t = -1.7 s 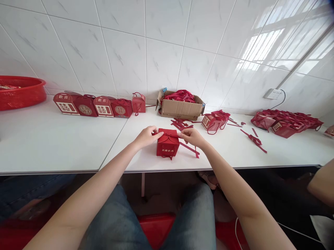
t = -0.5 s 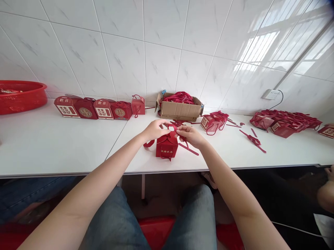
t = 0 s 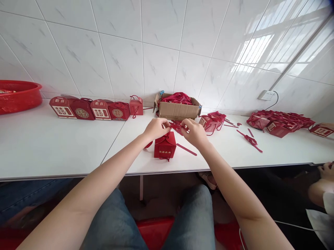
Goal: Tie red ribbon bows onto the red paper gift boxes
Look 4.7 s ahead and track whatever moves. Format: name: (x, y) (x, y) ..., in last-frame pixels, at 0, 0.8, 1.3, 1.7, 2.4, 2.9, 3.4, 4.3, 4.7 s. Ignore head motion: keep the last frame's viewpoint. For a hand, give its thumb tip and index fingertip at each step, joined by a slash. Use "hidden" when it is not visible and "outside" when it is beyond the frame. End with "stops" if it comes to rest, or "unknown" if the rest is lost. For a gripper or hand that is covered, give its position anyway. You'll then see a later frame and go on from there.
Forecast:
red satin ribbon: (172, 128) (170, 134) (168, 135) (169, 136) (165, 133) (166, 130) (166, 131) (164, 133) (164, 135)
left hand: (171, 129)/(170, 129) (168, 129)/(168, 125) (163, 136)/(155, 136) (162, 137)/(153, 140) (167, 129)/(162, 125) (173, 116)/(168, 108) (166, 134)/(162, 132) (166, 135)/(163, 132) (165, 139)/(164, 131)
right hand: (182, 128)/(182, 129) (169, 134)/(168, 132) (168, 133)/(171, 136) (168, 136)/(168, 138) (168, 135)/(166, 137) (164, 135)/(165, 140) (165, 134)/(167, 130) (166, 135)/(165, 135) (165, 135)/(167, 137)

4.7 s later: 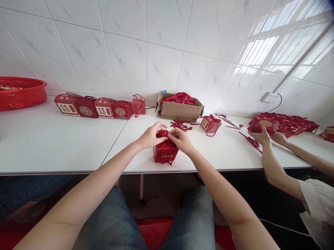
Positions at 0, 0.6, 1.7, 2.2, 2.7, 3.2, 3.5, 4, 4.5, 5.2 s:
left hand: (167, 138)/(167, 130) (167, 138)/(167, 130) (167, 138)/(166, 128) (167, 134)/(167, 125) (167, 139)/(166, 140) (165, 135)/(167, 137) (163, 136)/(165, 138) (162, 136)/(165, 138) (162, 135)/(165, 138) (163, 136)/(165, 134)
right hand: (168, 134)/(169, 136) (166, 139)/(167, 137) (169, 138)/(166, 138) (168, 137)/(167, 139) (169, 137)/(168, 140) (169, 138)/(166, 137) (171, 139)/(167, 138) (171, 140)/(174, 143) (169, 136)/(164, 136) (172, 137)/(165, 135)

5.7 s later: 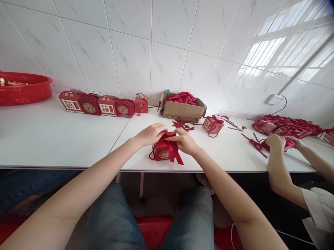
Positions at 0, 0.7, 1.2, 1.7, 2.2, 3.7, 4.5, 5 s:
left hand: (163, 133)/(167, 135) (169, 135)/(166, 135) (170, 137)/(167, 137) (171, 136)/(168, 138) (170, 137)/(166, 140) (165, 138)/(157, 139) (175, 135)/(171, 137) (174, 136)/(170, 137)
right hand: (175, 138)/(164, 140) (177, 139)/(165, 141) (176, 139)/(165, 141) (177, 138)/(166, 140) (176, 138)/(166, 139) (180, 136)/(173, 133) (179, 138)/(179, 139) (178, 144)/(181, 148)

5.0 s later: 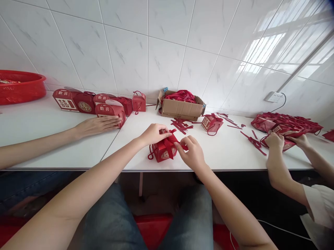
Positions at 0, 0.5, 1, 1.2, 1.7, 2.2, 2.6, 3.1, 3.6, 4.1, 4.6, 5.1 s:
red satin ribbon: (172, 138) (171, 140) (171, 139) (169, 139) (164, 136) (162, 137) (162, 136) stops
left hand: (172, 135)/(169, 136) (172, 135)/(168, 138) (172, 137)/(170, 138) (171, 138)/(168, 139) (157, 137)/(158, 134) (160, 133)/(158, 134) (159, 132)/(156, 135) (158, 136)/(162, 131) (160, 136)/(159, 134) (165, 135)/(159, 136) (170, 132)/(164, 134) (170, 130)/(166, 131)
right hand: (177, 143)/(179, 147) (172, 154)/(179, 163) (166, 158)/(173, 165) (156, 167)/(167, 172) (173, 139)/(166, 132) (173, 136)/(164, 135) (175, 138)/(162, 138) (174, 135)/(169, 128) (172, 137)/(169, 130) (172, 133)/(170, 132) stops

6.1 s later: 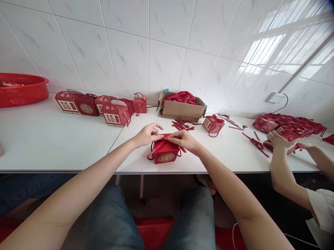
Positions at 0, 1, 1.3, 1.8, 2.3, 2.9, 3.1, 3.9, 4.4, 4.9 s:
left hand: (165, 137)/(163, 131) (164, 135)/(161, 131) (165, 135)/(162, 131) (168, 137)/(163, 133) (175, 147)/(165, 134) (166, 153)/(164, 134) (166, 154)/(165, 133) (163, 135)/(159, 128) (161, 135)/(160, 129) (169, 137)/(169, 139)
right hand: (168, 139)/(165, 141) (172, 138)/(169, 135) (168, 139)/(169, 132) (170, 143)/(171, 137) (165, 144)/(172, 138) (174, 142)/(165, 138) (175, 143)/(163, 138) (176, 145)/(163, 144) stops

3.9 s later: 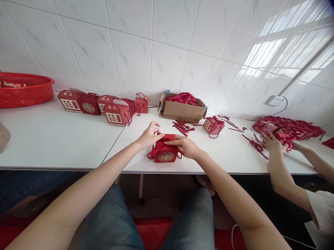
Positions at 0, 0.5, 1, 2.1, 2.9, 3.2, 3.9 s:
red satin ribbon: (163, 140) (163, 140) (168, 139) stops
left hand: (165, 135)/(160, 128) (162, 135)/(161, 129) (170, 137)/(170, 139) (171, 141)/(170, 141) (171, 140)/(170, 131) (162, 153)/(159, 127) (163, 155)/(158, 130)
right hand: (176, 145)/(164, 144) (176, 145)/(164, 143) (176, 144)/(165, 142) (176, 133)/(183, 132) (180, 134)/(182, 131) (182, 146)/(184, 142) (172, 164)/(182, 137)

